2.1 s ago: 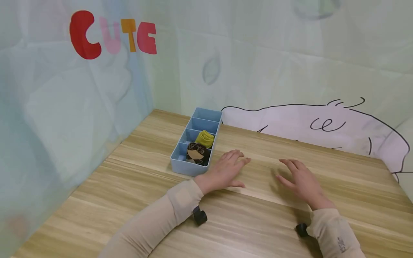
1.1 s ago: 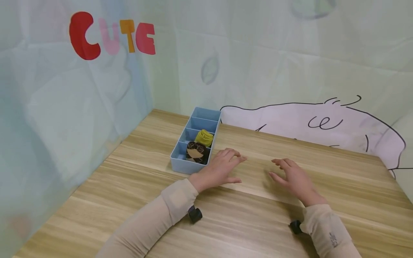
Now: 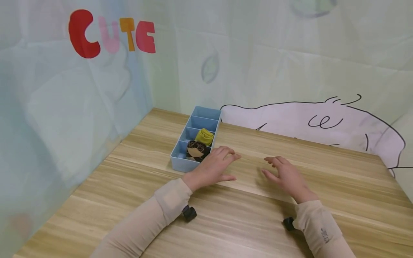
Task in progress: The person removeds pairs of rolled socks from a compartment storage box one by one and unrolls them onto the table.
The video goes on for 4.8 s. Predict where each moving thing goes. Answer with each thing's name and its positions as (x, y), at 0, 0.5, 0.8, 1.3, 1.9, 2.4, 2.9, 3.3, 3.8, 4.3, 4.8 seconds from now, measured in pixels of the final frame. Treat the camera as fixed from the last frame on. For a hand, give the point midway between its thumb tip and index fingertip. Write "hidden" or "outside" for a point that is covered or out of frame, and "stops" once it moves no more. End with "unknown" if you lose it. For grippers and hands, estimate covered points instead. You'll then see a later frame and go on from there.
left hand: (231, 166) (228, 166) (225, 164) (222, 163) (215, 160) (211, 157) (207, 156) (203, 154) (197, 152) (191, 152) (185, 150)
right hand: (255, 164) (251, 164) (248, 163) (246, 163) (239, 161) (236, 161) (234, 159) (232, 159) (227, 158) (223, 157) (220, 156)

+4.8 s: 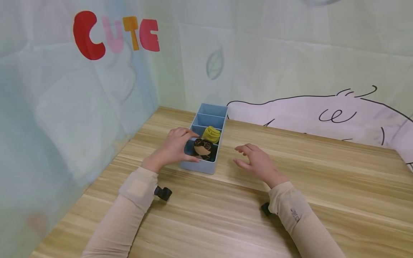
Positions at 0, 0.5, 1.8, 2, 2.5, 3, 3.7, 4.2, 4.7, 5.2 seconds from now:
right hand: (227, 154) (222, 152) (209, 146) (206, 146) (199, 146) (197, 148) (196, 149) (196, 148) stops

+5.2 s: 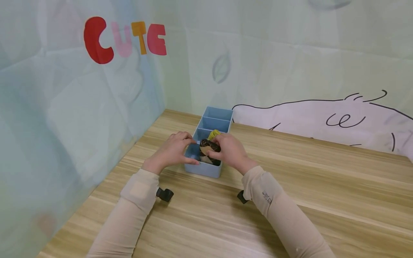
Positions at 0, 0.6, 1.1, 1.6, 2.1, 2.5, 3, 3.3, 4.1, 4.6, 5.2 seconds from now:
brown argyle socks: (209, 151) (210, 150) (211, 149) (212, 147) (217, 144) (223, 144) (229, 147) (233, 149) (237, 155) (240, 159) (242, 165)
left hand: (190, 153) (191, 153) (193, 153) (193, 153) (195, 154) (197, 154) (201, 154) (203, 155) (207, 156) (211, 158) (219, 161)
right hand: (202, 148) (204, 145) (205, 143) (207, 138) (212, 136) (218, 136) (224, 139) (227, 141) (233, 146) (235, 151) (237, 156)

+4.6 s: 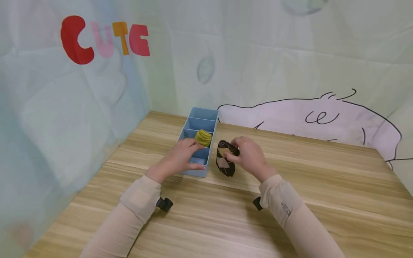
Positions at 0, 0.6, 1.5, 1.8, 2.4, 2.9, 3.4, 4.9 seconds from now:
brown argyle socks: (226, 158) (228, 163) (229, 168) (230, 168) (231, 169) (233, 168) (235, 168) (244, 168)
left hand: (197, 158) (206, 160) (213, 163) (214, 163) (218, 164) (223, 164) (226, 164) (233, 168)
right hand: (221, 150) (223, 155) (224, 160) (225, 160) (226, 160) (229, 160) (232, 160) (245, 165)

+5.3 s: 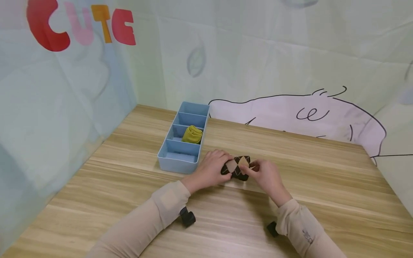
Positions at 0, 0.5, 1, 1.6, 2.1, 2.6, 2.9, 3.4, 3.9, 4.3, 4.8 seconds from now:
brown argyle socks: (236, 168) (234, 170) (234, 171) (233, 172) (233, 173) (234, 172) (233, 173) (231, 174) stops
left hand: (225, 165) (222, 167) (222, 168) (221, 169) (222, 168) (224, 168) (222, 169) (220, 169) stops
right hand: (236, 167) (234, 170) (238, 165) (228, 170) (230, 172) (233, 172) (232, 172) (229, 174) stops

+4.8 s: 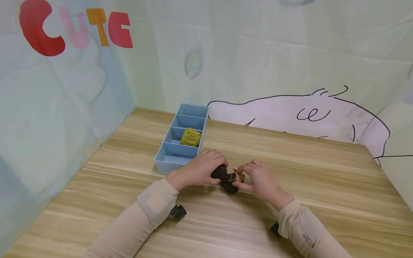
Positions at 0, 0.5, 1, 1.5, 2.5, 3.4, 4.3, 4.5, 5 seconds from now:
left hand: (216, 173) (214, 173) (214, 170) (215, 168) (216, 166) (216, 163) (212, 165) (213, 169) (211, 183)
right hand: (227, 177) (225, 179) (224, 176) (222, 174) (223, 170) stops

